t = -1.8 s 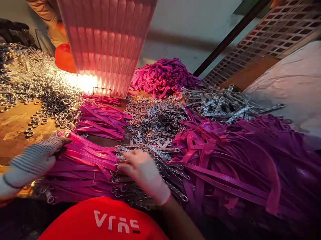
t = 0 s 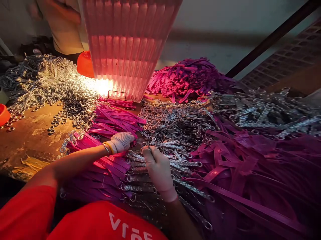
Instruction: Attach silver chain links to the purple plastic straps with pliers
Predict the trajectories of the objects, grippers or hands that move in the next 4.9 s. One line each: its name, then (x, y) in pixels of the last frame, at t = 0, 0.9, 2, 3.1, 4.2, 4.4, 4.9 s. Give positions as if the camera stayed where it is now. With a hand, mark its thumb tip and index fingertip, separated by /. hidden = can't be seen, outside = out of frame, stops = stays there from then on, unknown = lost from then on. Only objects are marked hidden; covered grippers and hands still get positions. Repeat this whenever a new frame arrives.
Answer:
silver chain link: (146, 149) (123, 153) (140, 155) hidden hidden hidden hidden
purple plastic strap: (119, 133) (107, 136) (107, 143) hidden hidden hidden hidden
silver chain link: hidden hidden hidden (121, 154) (128, 155) (138, 150) (139, 146)
left hand: (131, 144)/(132, 143) (118, 156)/(117, 158) (85, 147)/(95, 140) (121, 163)/(129, 156) (126, 154)/(123, 157) (130, 142)/(129, 144) (128, 129)/(127, 130)
right hand: (144, 149)/(141, 154) (127, 153)/(122, 149) (140, 155)/(142, 150) (123, 155)/(116, 152) (127, 158)/(128, 161) (137, 153)/(135, 155) (139, 147)/(136, 140)

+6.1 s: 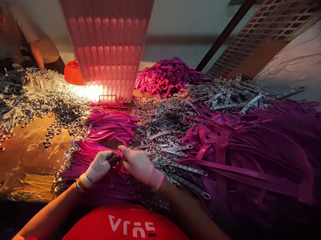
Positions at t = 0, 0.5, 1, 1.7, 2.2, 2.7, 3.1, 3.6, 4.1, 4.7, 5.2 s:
silver chain link: (123, 155) (125, 158) (141, 148) hidden hidden hidden hidden hidden hidden hidden hidden
purple plastic strap: (115, 152) (122, 144) (110, 148) hidden hidden hidden hidden hidden hidden hidden hidden
silver chain link: hidden hidden hidden (123, 153) (131, 145) (123, 148) (127, 146) (126, 152) (138, 137) (127, 148) (126, 153)
purple plastic strap: hidden hidden hidden hidden hidden hidden hidden hidden (124, 119) (119, 134) (116, 137)
left hand: (121, 155)/(118, 162) (117, 157)/(116, 162) (95, 148)/(101, 143) (124, 143)/(126, 134) unknown
right hand: (122, 159)/(119, 148) (122, 161)/(126, 157) (142, 147)/(144, 146) (125, 143)/(125, 145) (129, 141)/(130, 139) (127, 147)/(122, 142) (126, 147)/(129, 153) (125, 153)/(125, 155) (140, 141)/(134, 135) (130, 149)/(126, 145) (127, 157)/(125, 149)

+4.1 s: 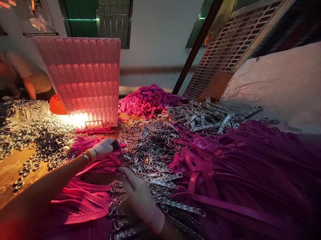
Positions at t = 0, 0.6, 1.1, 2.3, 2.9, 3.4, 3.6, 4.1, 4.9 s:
silver chain link: (120, 172) (109, 188) (107, 195) (125, 191) hidden hidden hidden hidden hidden
purple plastic strap: (108, 149) (99, 170) (96, 174) (82, 188) hidden hidden hidden hidden hidden
silver chain link: hidden hidden hidden hidden (128, 184) (100, 203) (106, 198) (106, 202) (107, 209)
left hand: (116, 148)/(118, 150) (105, 189)/(106, 192) (102, 199)/(104, 204) unknown
right hand: (121, 177)/(116, 170) (112, 189)/(108, 183) (107, 200)/(106, 189) (110, 210)/(119, 199) (145, 183)/(142, 181) (101, 203)/(94, 194) (106, 192)/(104, 183) (106, 196)/(102, 186) (106, 198)/(104, 200)

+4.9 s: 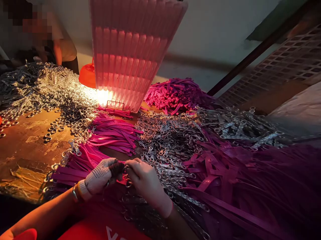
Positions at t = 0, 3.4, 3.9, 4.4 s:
purple plastic strap: hidden (118, 145) (114, 148) (110, 151)
right hand: (127, 167)/(124, 167) (115, 160)/(121, 158) unknown

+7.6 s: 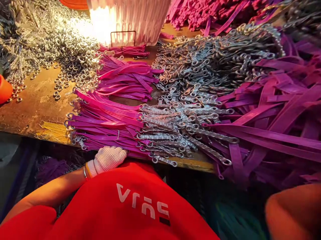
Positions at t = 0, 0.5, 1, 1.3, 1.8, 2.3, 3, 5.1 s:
silver chain link: hidden hidden (123, 152) (131, 143) (140, 117) (144, 98) (158, 81) hidden
purple plastic strap: hidden hidden hidden hidden hidden (130, 61) (138, 55) hidden
left hand: (121, 155)/(123, 154) (121, 156)/(123, 155) (126, 154)/(123, 156) (137, 142)/(127, 151) (133, 120)/(133, 124) (138, 68)/(140, 74) (153, 59)/(149, 67) (113, 103)/(116, 96)

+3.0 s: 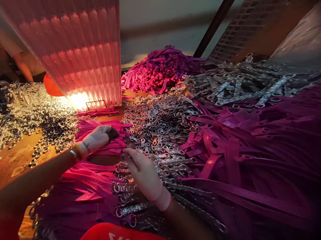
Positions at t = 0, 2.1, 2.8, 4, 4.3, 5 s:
silver chain link: hidden (157, 183) (105, 186) (120, 166) (110, 175) (110, 169)
purple plastic strap: hidden hidden hidden hidden (109, 131) (88, 160)
left hand: (118, 135)/(118, 139) (85, 186)/(92, 171) (112, 190)/(118, 175) (115, 157)/(115, 160) (121, 124)/(119, 122) (105, 171)/(103, 180)
right hand: (128, 157)/(122, 153) (169, 189)/(163, 181) (105, 183)/(98, 181) (117, 168)/(120, 175) (113, 177)/(112, 180) (113, 171)/(110, 167)

